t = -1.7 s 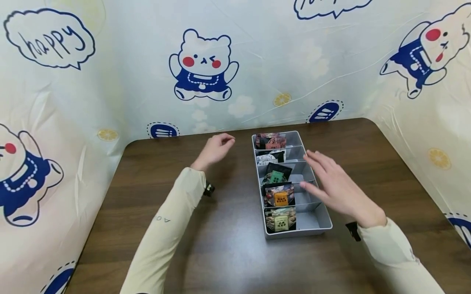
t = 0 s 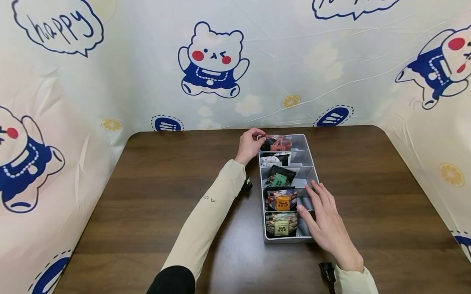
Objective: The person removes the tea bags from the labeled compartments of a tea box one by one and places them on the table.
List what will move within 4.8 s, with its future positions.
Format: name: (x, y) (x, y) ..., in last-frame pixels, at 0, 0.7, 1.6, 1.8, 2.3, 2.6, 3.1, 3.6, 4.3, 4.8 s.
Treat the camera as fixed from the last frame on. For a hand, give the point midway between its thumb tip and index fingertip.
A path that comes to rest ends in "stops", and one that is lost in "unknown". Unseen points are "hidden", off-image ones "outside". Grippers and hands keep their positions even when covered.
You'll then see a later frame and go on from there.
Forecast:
red and black tea bag: (274, 141) (275, 142) (272, 139) (272, 137) (268, 128) (263, 127) (249, 128) (240, 134) (239, 152) (241, 162)
left hand: (259, 136) (259, 139) (255, 133) (254, 131) (248, 124) (244, 122) (230, 123) (223, 127) (222, 144) (225, 153)

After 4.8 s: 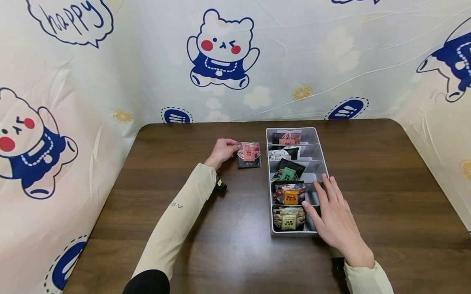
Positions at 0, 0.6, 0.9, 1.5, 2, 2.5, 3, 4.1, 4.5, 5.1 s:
left hand: (233, 146) (235, 148) (235, 148) (234, 147) (234, 144) (252, 131) (270, 134) (273, 136) (275, 140) (274, 140)

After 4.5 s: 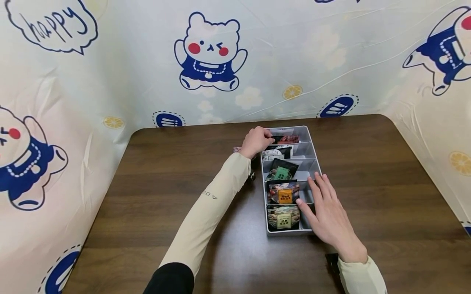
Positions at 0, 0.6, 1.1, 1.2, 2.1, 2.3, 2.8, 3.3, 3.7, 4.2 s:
red and black tea bag: (285, 140) (284, 138) (284, 137) (283, 136) (275, 128) (272, 127) (261, 128) (246, 137) (229, 141) (220, 151)
left hand: (268, 140) (267, 140) (267, 137) (266, 136) (257, 128) (254, 126) (242, 125) (227, 132) (211, 137) (202, 145)

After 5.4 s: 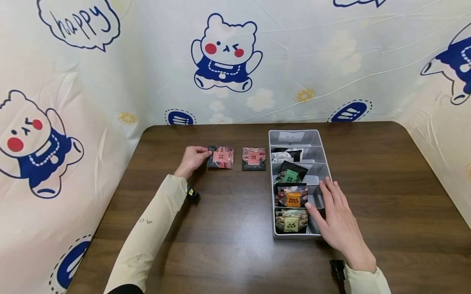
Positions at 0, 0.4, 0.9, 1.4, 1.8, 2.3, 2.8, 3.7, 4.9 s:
left hand: (204, 152) (203, 154) (202, 155) (202, 155) (200, 154) (199, 152) (215, 149) (268, 153) (271, 156)

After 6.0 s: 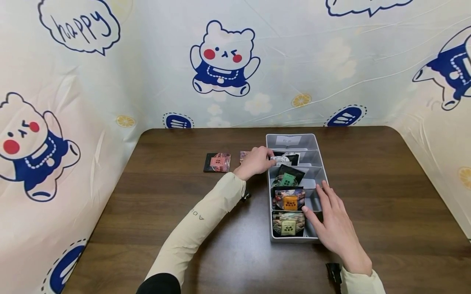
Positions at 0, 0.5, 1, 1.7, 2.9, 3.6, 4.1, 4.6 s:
white and black tea bag: (286, 160) (285, 158) (284, 155) (282, 149) (262, 149) (243, 152) (225, 154) (212, 156)
left hand: (269, 160) (267, 159) (268, 154) (265, 147) (245, 143) (227, 144) (210, 146) (196, 147)

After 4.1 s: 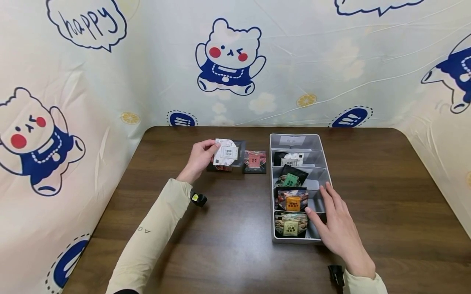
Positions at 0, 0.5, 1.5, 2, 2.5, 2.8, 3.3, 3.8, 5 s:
white and black tea bag: (229, 153) (216, 154) (193, 159) (190, 162) (191, 161) (191, 160) (191, 161) (192, 161) (183, 160)
left hand: (213, 144) (200, 145) (177, 150) (175, 154) (175, 154) (175, 153) (174, 152) (173, 153) (215, 142)

